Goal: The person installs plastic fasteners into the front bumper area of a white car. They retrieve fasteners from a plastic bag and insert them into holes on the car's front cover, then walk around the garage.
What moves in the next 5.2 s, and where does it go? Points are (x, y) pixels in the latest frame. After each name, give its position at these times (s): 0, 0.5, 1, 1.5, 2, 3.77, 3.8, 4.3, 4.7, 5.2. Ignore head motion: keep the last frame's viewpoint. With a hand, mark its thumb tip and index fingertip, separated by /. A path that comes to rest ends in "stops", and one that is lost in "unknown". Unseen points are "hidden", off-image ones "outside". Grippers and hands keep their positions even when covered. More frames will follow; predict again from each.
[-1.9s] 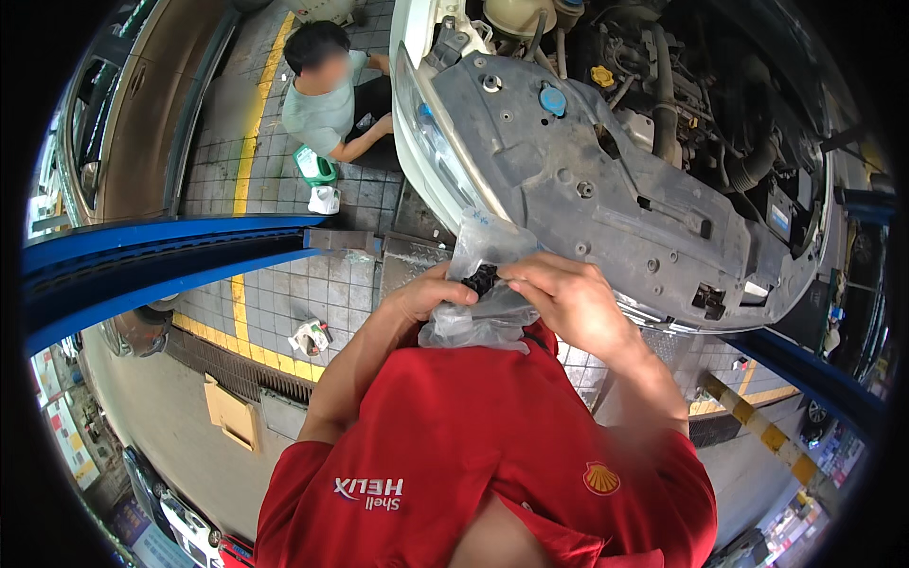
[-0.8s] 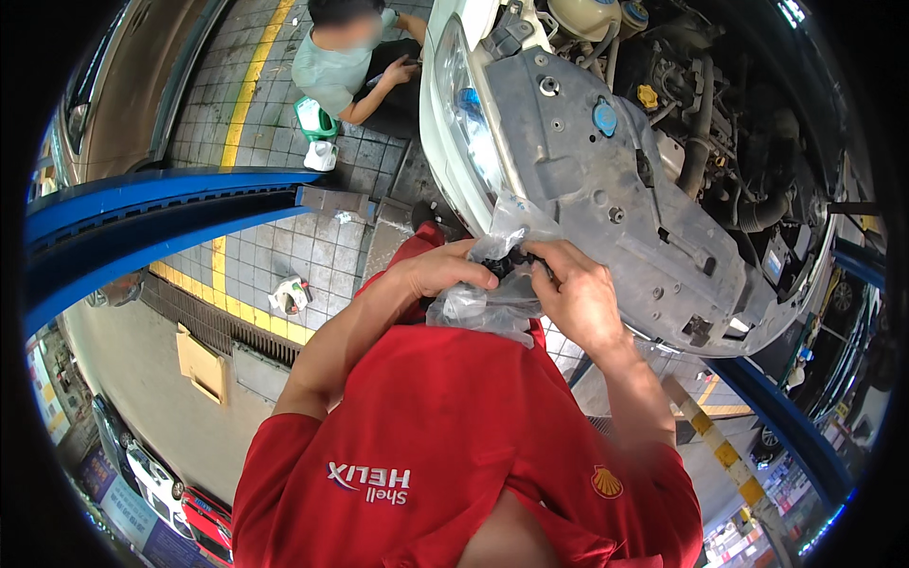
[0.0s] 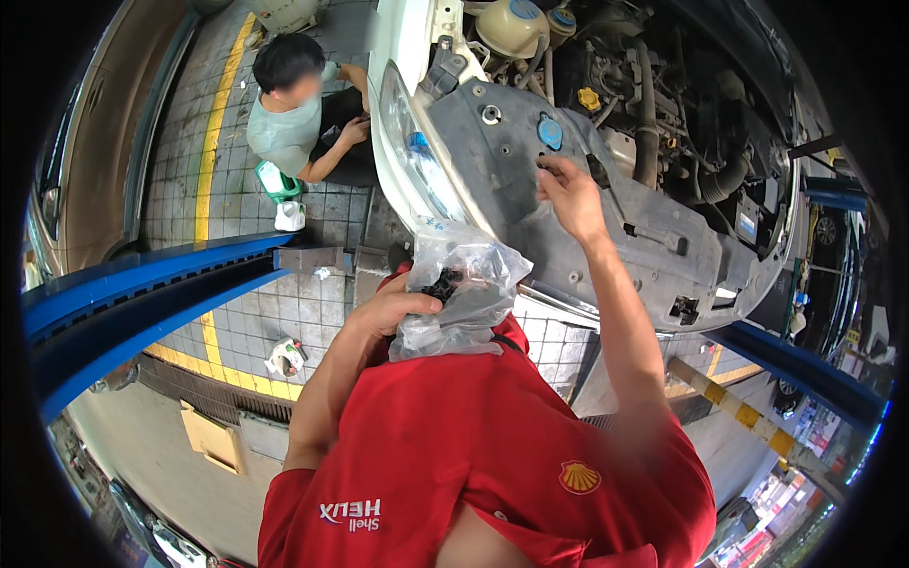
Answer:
small black plastic fastener: (541, 165) (510, 149) (484, 91) (489, 94) (491, 93) (505, 83) (504, 83) hidden hidden hidden
left hand: (438, 307)/(457, 276) (440, 303)/(462, 268) (441, 301)/(464, 265) (440, 301)/(464, 265) (443, 300)/(469, 266) (435, 299)/(456, 258) (435, 299)/(456, 258) (438, 295)/(456, 257) (444, 290)/(459, 251) (440, 285)/(458, 249)
right hand: (539, 173)/(539, 162) (513, 156)/(516, 146) (492, 93)/(493, 85) (491, 93)/(490, 85) (497, 93)/(495, 84) (522, 91)/(508, 82) (521, 91)/(508, 82) (460, 274)/(449, 263) (474, 280)/(472, 266) (475, 265)/(470, 252)

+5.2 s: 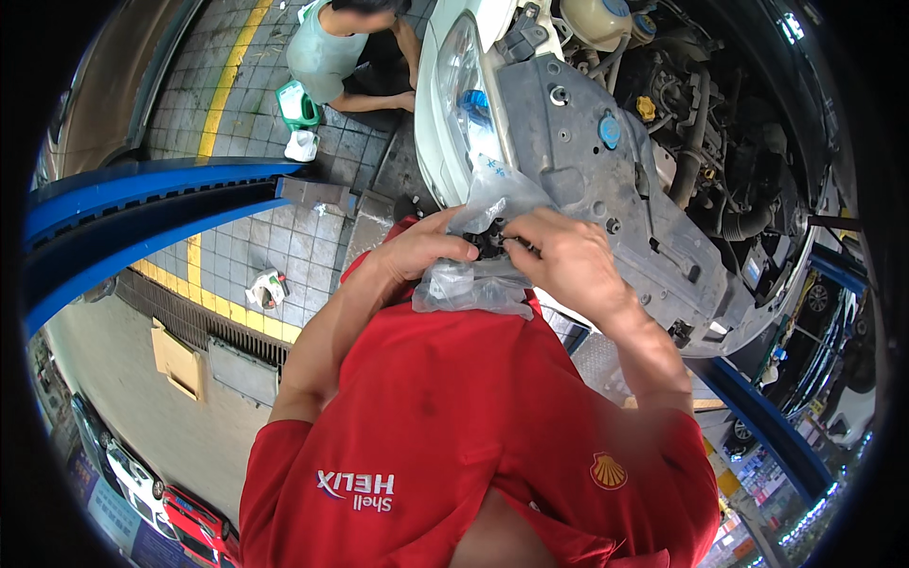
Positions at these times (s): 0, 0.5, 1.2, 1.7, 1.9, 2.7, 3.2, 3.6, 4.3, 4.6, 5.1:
clear plastic bag of fasteners: (484, 247) (485, 248) (491, 263) (495, 266) (498, 266) (492, 264) (490, 258) (488, 257) (477, 259) (471, 261) (483, 262)
left hand: (475, 253)/(495, 220) (472, 249)/(496, 220) (483, 272)/(509, 214) (489, 274)/(520, 216) (488, 271)/(517, 216) (482, 272)/(518, 217) (478, 266)/(503, 221) (475, 265)/(498, 221) (464, 265)/(482, 222) (458, 262)/(475, 220) (459, 264)/(471, 222)
right hand: (517, 241)/(515, 227) (521, 246)/(522, 228) (528, 264)/(527, 245) (537, 274)/(538, 250) (550, 266)/(547, 244) (541, 270)/(539, 267) (523, 262)/(526, 248) (528, 260)/(523, 247) (525, 236)/(515, 258) (538, 232)/(509, 244) (638, 175)/(616, 182)

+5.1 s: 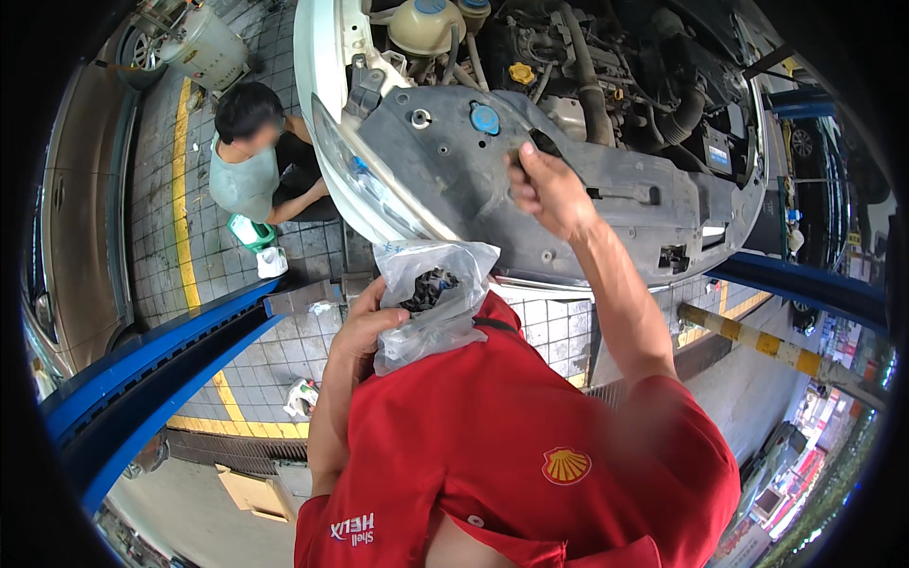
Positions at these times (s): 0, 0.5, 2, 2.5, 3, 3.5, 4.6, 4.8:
clear plastic bag of fasteners: (430, 301) (432, 301) (451, 286) (454, 283) (456, 280) (462, 280) (441, 333) (442, 332)
small black plastic fastener: (513, 155) (478, 152) (444, 147) stops
left hand: (405, 315)/(407, 271) (404, 319)/(407, 279) (410, 317)/(426, 265) (411, 315)/(428, 263) (410, 312)/(426, 260) (416, 312)/(429, 263) (416, 366)/(416, 327) (416, 370)/(415, 327)
right hand: (524, 145)/(509, 164) (480, 140)/(478, 141) (463, 136)/(459, 137) (463, 139)/(460, 140) (463, 142)/(460, 140) (465, 142)/(482, 133) (464, 153)/(453, 134) (462, 151)/(451, 130)

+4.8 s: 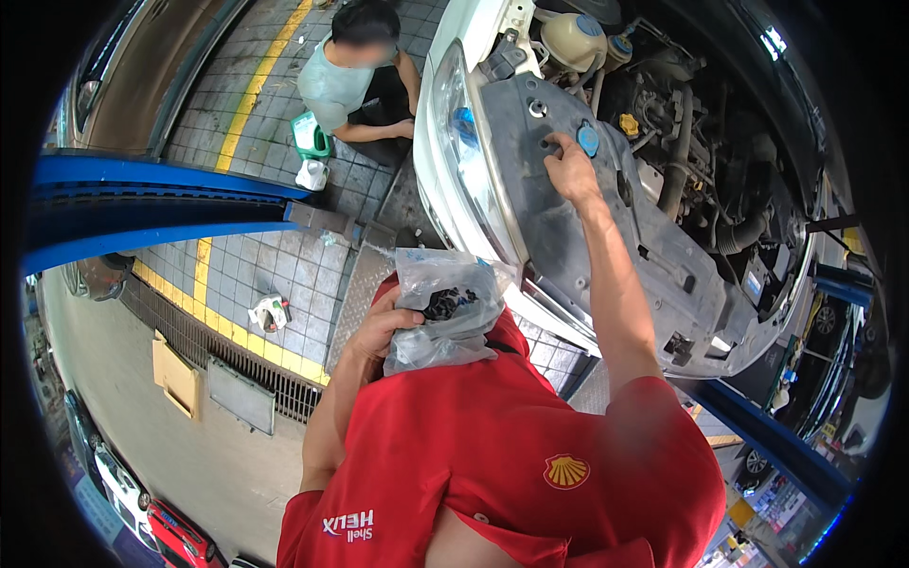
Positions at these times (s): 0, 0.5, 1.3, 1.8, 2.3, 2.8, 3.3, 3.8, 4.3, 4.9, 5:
clear plastic bag of fasteners: (447, 308) (451, 308) (401, 284) (331, 320) (328, 335) (292, 315) stops
left hand: (417, 320)/(434, 283) (420, 322)/(437, 286) (374, 349)/(337, 291) (296, 351)/(292, 342) (307, 347)/(306, 346) (306, 343)/(311, 346) (343, 324)/(343, 321) (437, 198)/(432, 188) (582, 122)/(572, 87) (567, 99)/(555, 86) (556, 90)/(575, 86)
right hand: (552, 158)/(551, 138) (503, 208)/(484, 199) (389, 269)/(395, 288) (314, 333)/(321, 309) (414, 371)/(427, 366) (408, 369)/(416, 368) (441, 374)/(442, 365) (468, 405)/(465, 402) (439, 406)/(427, 404) (489, 396)/(481, 392) (484, 397)/(477, 394)

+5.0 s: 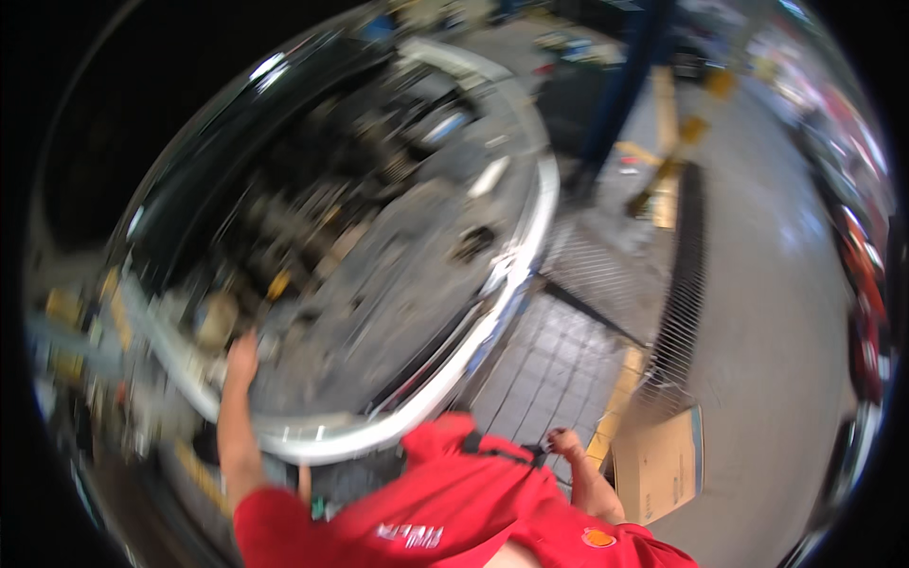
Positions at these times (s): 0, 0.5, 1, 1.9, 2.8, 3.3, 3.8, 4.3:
left hand: (254, 345)/(252, 327) (244, 328)/(241, 339) (392, 419)/(386, 415) (450, 456)/(448, 464) (606, 278)/(598, 280) (640, 245)/(633, 248) (647, 200)/(639, 204) (674, 205)/(669, 207)
right hand: (547, 431)/(545, 436) (576, 410)/(574, 413) (545, 383)/(546, 379) (546, 332)/(540, 331) (676, 368)/(677, 375) (722, 260)/(720, 265) (712, 300)/(711, 302) (729, 173)/(727, 176)

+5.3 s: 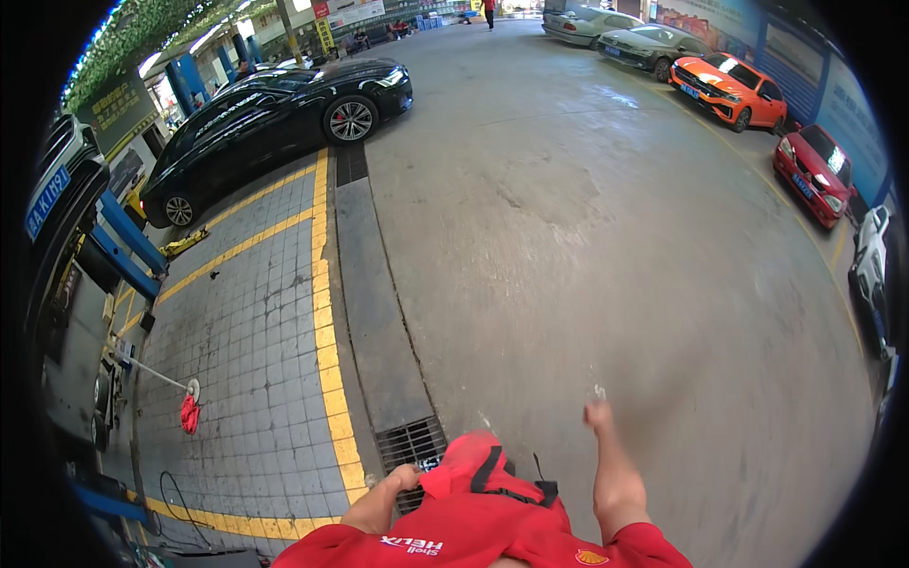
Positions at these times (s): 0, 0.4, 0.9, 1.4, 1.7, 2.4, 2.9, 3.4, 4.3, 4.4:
left hand: (426, 478)/(420, 478) (469, 390)/(463, 398) (500, 249)/(496, 255) (516, 211)/(512, 216) (540, 164)/(537, 166) (521, 141)/(518, 144) (522, 122)/(520, 124) (544, 108)/(543, 111) (537, 109)/(535, 114) (538, 98)/(536, 102)
right hand: (584, 413)/(585, 413) (571, 323)/(576, 329) (630, 355)/(631, 359) (572, 133)/(572, 134) (604, 232)/(603, 237) (609, 133)/(608, 138) (590, 142)/(590, 147) (596, 186)/(592, 189) (598, 114)/(600, 117) (600, 118)/(602, 120)

